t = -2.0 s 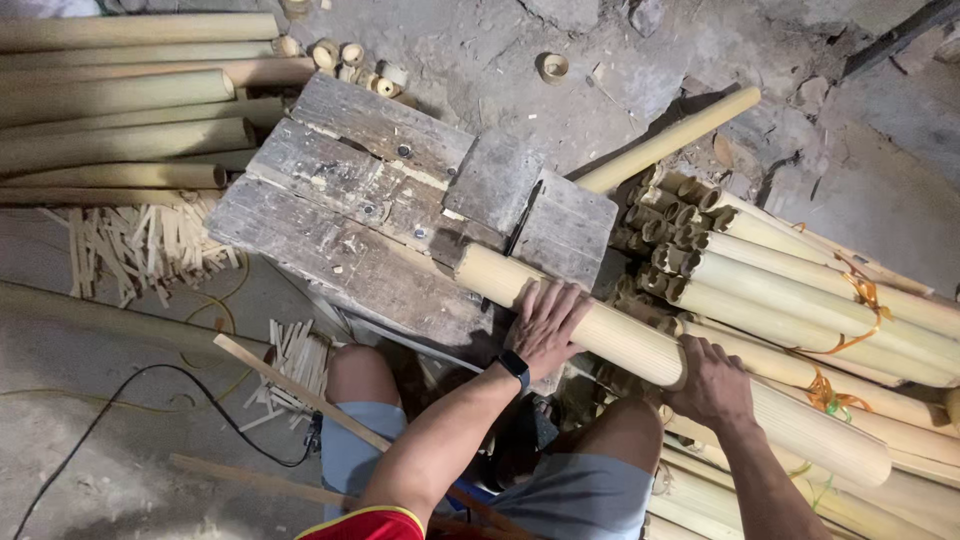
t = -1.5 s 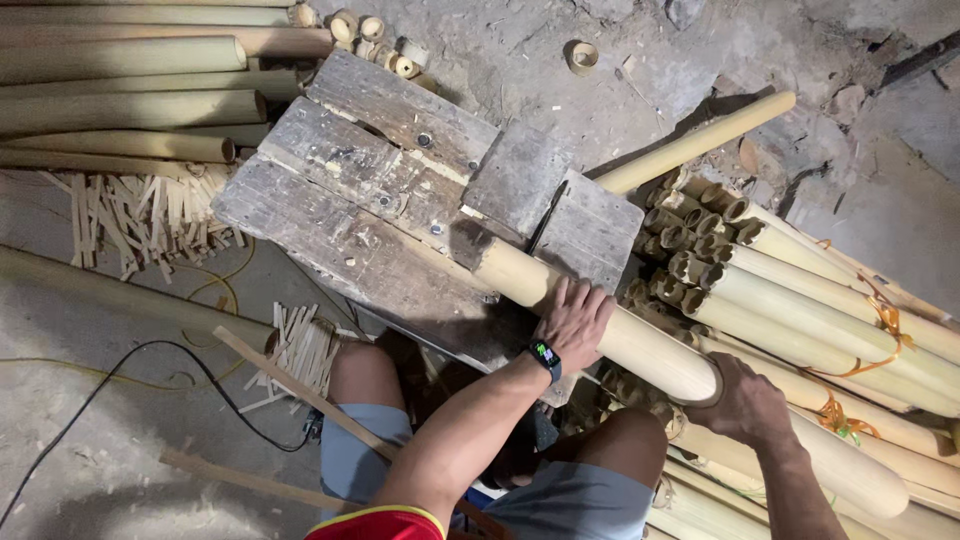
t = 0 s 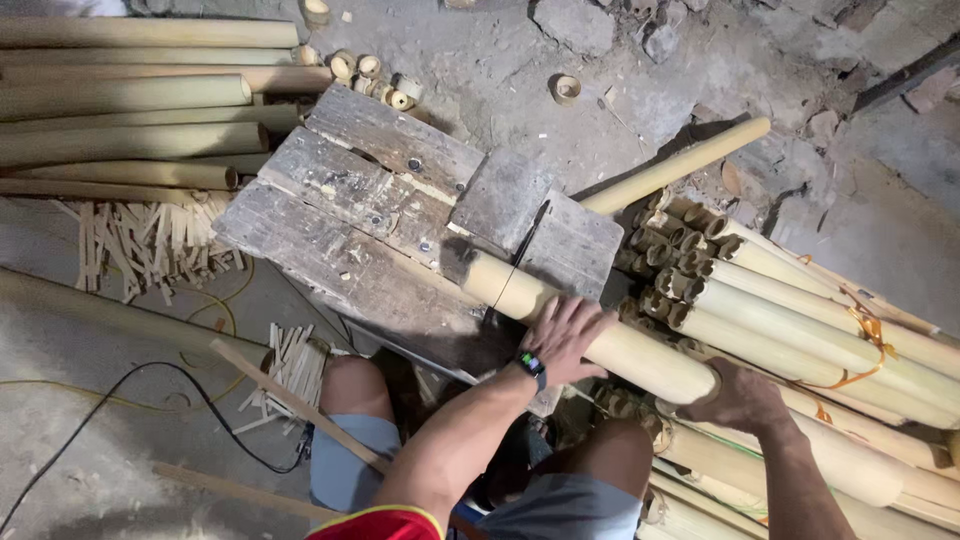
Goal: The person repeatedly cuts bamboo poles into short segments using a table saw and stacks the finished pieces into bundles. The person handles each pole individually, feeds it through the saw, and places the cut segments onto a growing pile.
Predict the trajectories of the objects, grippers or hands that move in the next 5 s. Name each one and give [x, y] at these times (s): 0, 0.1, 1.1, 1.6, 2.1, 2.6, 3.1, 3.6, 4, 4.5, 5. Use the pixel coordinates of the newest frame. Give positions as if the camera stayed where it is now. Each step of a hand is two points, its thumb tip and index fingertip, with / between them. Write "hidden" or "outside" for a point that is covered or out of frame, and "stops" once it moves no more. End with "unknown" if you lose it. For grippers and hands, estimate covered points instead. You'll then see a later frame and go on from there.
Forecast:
pale yellow bamboo pole: [690, 382] [696, 389] outside outside outside hidden hidden hidden hidden hidden hidden
thin bamboo measuring strip: hidden hidden hidden outside outside outside outside outside outside [594, 490] [622, 502]
left hand: [600, 375]/[610, 309] [596, 371]/[605, 304] [585, 474]/[584, 453] outside outside outside outside outside outside [399, 424]/[421, 403] [427, 400]/[433, 394]
right hand: [682, 414]/[703, 369] [681, 414]/[704, 371] outside outside outside outside outside outside outside outside/[635, 519] outside/[666, 508]

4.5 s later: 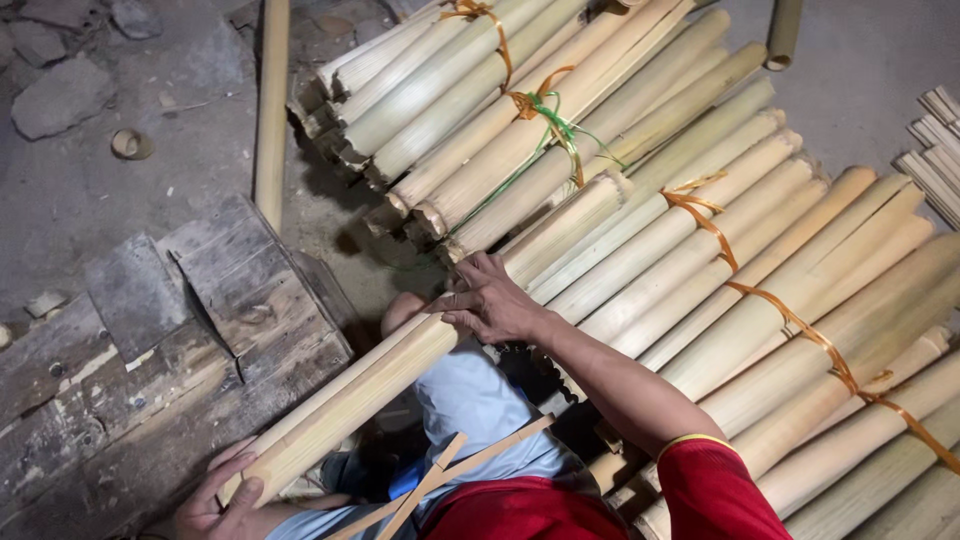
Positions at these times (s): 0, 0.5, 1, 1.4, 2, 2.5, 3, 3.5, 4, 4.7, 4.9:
cream bamboo pole: [427, 337] [439, 318] [344, 236] [313, 220] [313, 209] [312, 201] [310, 196] [327, 190] [235, 340] [217, 377] [287, 333]
thin bamboo measuring strip: [413, 326] [438, 305] hidden hidden hidden hidden hidden hidden [357, 262] [329, 319] [361, 299]
left hand: [259, 481]/[256, 450] [256, 443]/[265, 431] [340, 289]/[294, 258] [323, 281]/[274, 248] [330, 269]/[283, 233] [321, 262]/[283, 226] [322, 265]/[283, 226] [313, 258]/[269, 221] [186, 393]/[125, 405] [186, 423]/[157, 440] [206, 408]/[173, 424]
right hand: [447, 324]/[431, 309] [468, 308]/[444, 274] [427, 238]/[395, 199] [409, 226]/[377, 183] [401, 222]/[387, 171] [390, 219]/[381, 165] [377, 222]/[371, 172] [388, 218]/[377, 164] [389, 288]/[377, 240] [404, 300]/[397, 311] [400, 263]/[401, 260]

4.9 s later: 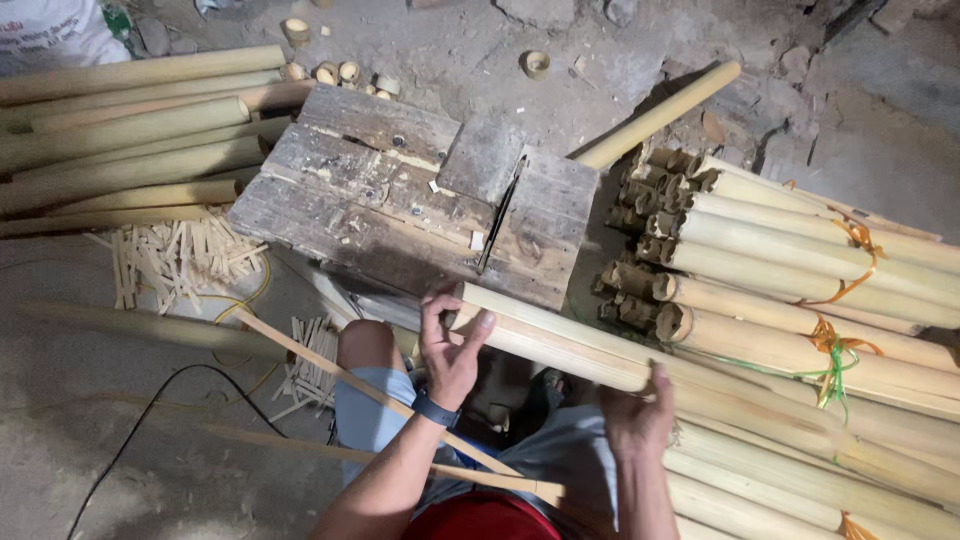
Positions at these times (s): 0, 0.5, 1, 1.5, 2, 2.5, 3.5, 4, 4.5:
cream bamboo pole: [642, 374] [769, 191] [692, 309] [608, 363] [668, 341] [671, 317] [675, 306] [677, 302] [691, 303]
thin bamboo measuring strip: [630, 370] [650, 342] [668, 316] [600, 357] hidden hidden hidden hidden hidden
left hand: [491, 318]/[463, 300] [530, 263]/[527, 252] [475, 252]/[480, 245] [545, 288]/[555, 274] [575, 304]/[568, 303] [583, 309]/[574, 255] [592, 302]/[591, 252] [596, 303]/[602, 252] [592, 295]/[598, 245]
right hand: [659, 371]/[648, 362] [748, 352]/[781, 322] [702, 413]/[725, 364] [657, 419]/[640, 374] [652, 372]/[676, 312] [651, 344]/[678, 293] [683, 342]/[703, 301] [685, 338]/[706, 293] [681, 330]/[703, 287]

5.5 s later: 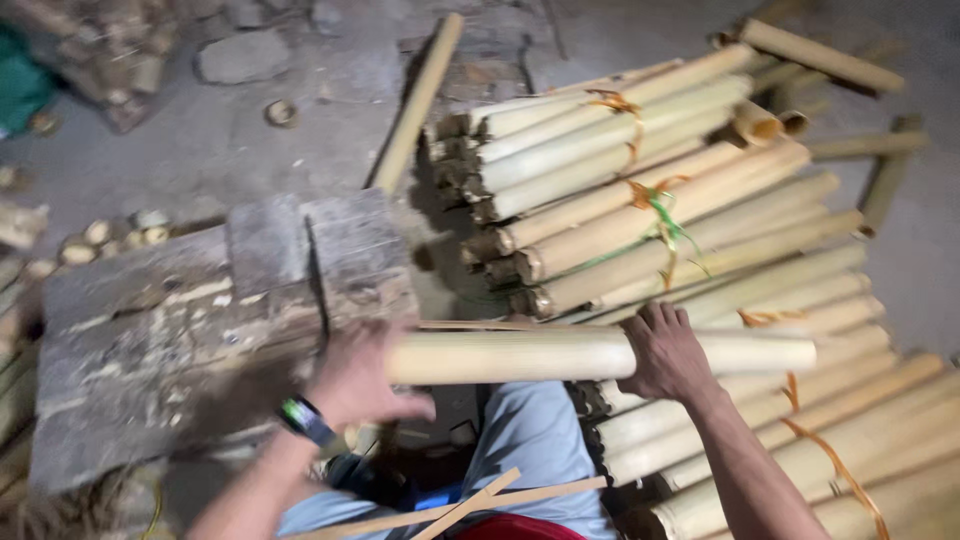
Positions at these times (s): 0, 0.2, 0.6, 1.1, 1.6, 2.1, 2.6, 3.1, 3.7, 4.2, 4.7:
cream bamboo pole: [600, 355] [638, 321] [723, 297] [862, 160] [732, 297] [861, 105] hidden hidden hidden hidden hidden
thin bamboo measuring strip: [578, 326] [749, 371] [687, 360] [843, 196] [748, 351] [902, 188] [783, 392] [760, 530] outside outside outside
bundle of bamboo poles: [825, 450] [825, 450] [825, 450] [825, 450] [825, 450] [825, 450] [825, 450] [825, 450] [825, 450] [825, 450] outside
left hand: [415, 388]/[396, 307] [491, 412]/[480, 371] [651, 450]/[622, 411] [508, 432]/[500, 406] [457, 450]/[450, 429] [432, 456]/[421, 438] [440, 474]/[428, 446] [555, 463]/[552, 430] [574, 422]/[568, 402] [596, 455]/[590, 429] outside/[689, 533]
right hand: [624, 377]/[624, 321] [664, 348]/[704, 333] [641, 380]/[649, 374] [796, 187]/[799, 201] [703, 379]/[711, 379] [908, 134]/[887, 155] [769, 386]/[748, 398] [745, 512]/[726, 527] outside outside outside

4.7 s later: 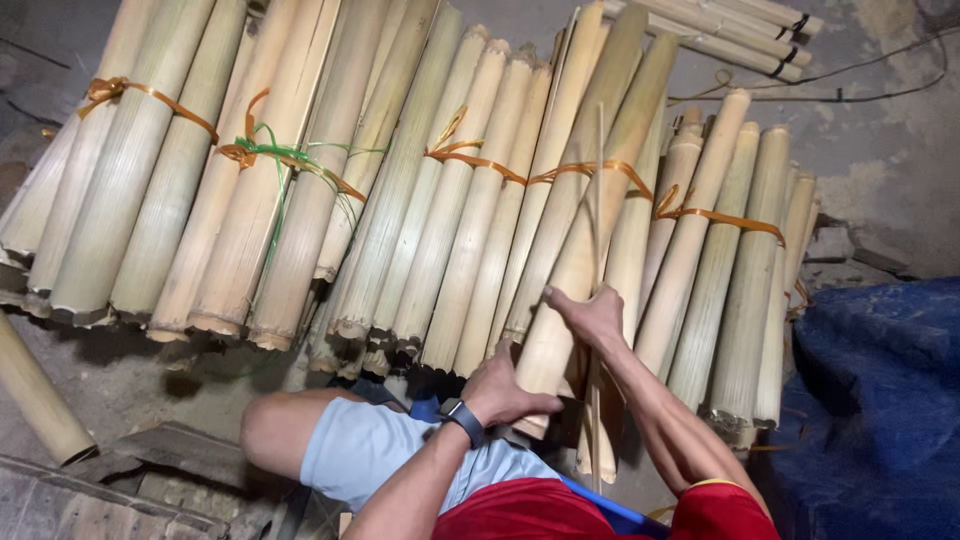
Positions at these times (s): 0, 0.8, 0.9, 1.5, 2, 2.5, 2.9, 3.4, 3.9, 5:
thin bamboo measuring strip: [597, 293] [635, 168] [625, 154] [462, 45] [458, 123] [410, 17] outside [390, 29] [369, 81] hidden
bundle of bamboo poles: [585, 225] [576, 213] [576, 217] [395, 153] [366, 157] [371, 137] [355, 131] [362, 126] [374, 145] [374, 145]
orange tie ribbon: [593, 166] [587, 172] [575, 166] [405, 71] [377, 65] [359, 42] [348, 42] [346, 42] [322, 60] [415, 27]
left hand: [553, 399]/[504, 344] [522, 395]/[497, 376] [515, 396]/[486, 373] [278, 285]/[250, 270] [277, 303]/[220, 281] [233, 326]/[242, 331] [161, 350]/[149, 359] [345, 252]/[288, 212] [365, 261]/[303, 210] [348, 248]/[310, 221]
right hand: [550, 292]/[573, 302] [620, 180]/[624, 191] [612, 164]/[618, 175] [402, 5]/[395, 7] [430, 107]/[427, 94] [383, 27]/[401, 43] outside [366, 35]/[369, 47] [338, 38]/[352, 64] outside/[491, 27]

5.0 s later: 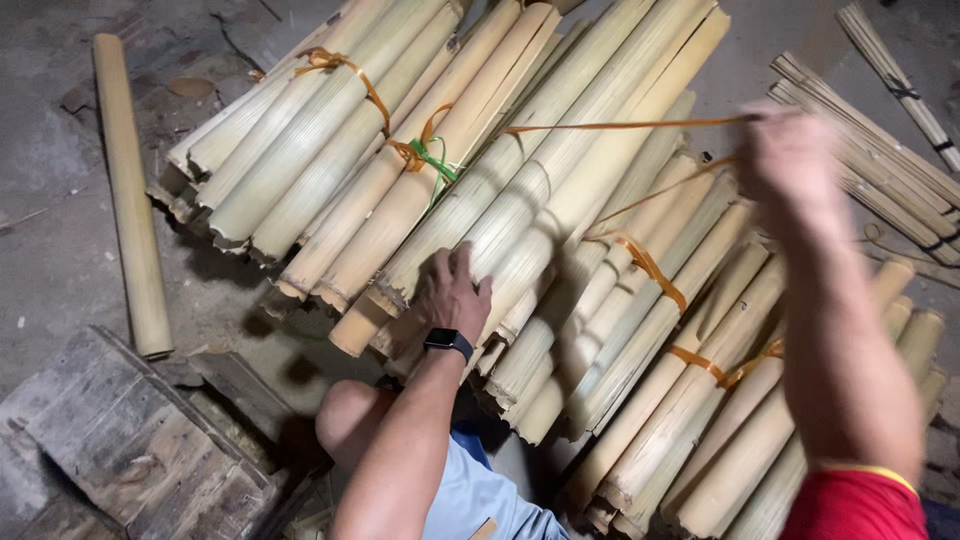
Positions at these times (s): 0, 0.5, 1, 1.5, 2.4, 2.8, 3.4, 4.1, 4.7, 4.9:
thin bamboo measuring strip: hidden hidden hidden [748, 309] [408, 319] [339, 333] outside outside stops
pale green bamboo pole: [567, 143] [591, 176] [566, 218] [461, 309] [384, 357] [311, 390] outside outside [298, 470] outside
left hand: [488, 283]/[467, 247] [494, 303]/[461, 267] [468, 303]/[471, 302] [292, 464]/[280, 423] [256, 528]/[147, 515] outside outside outside outside outside

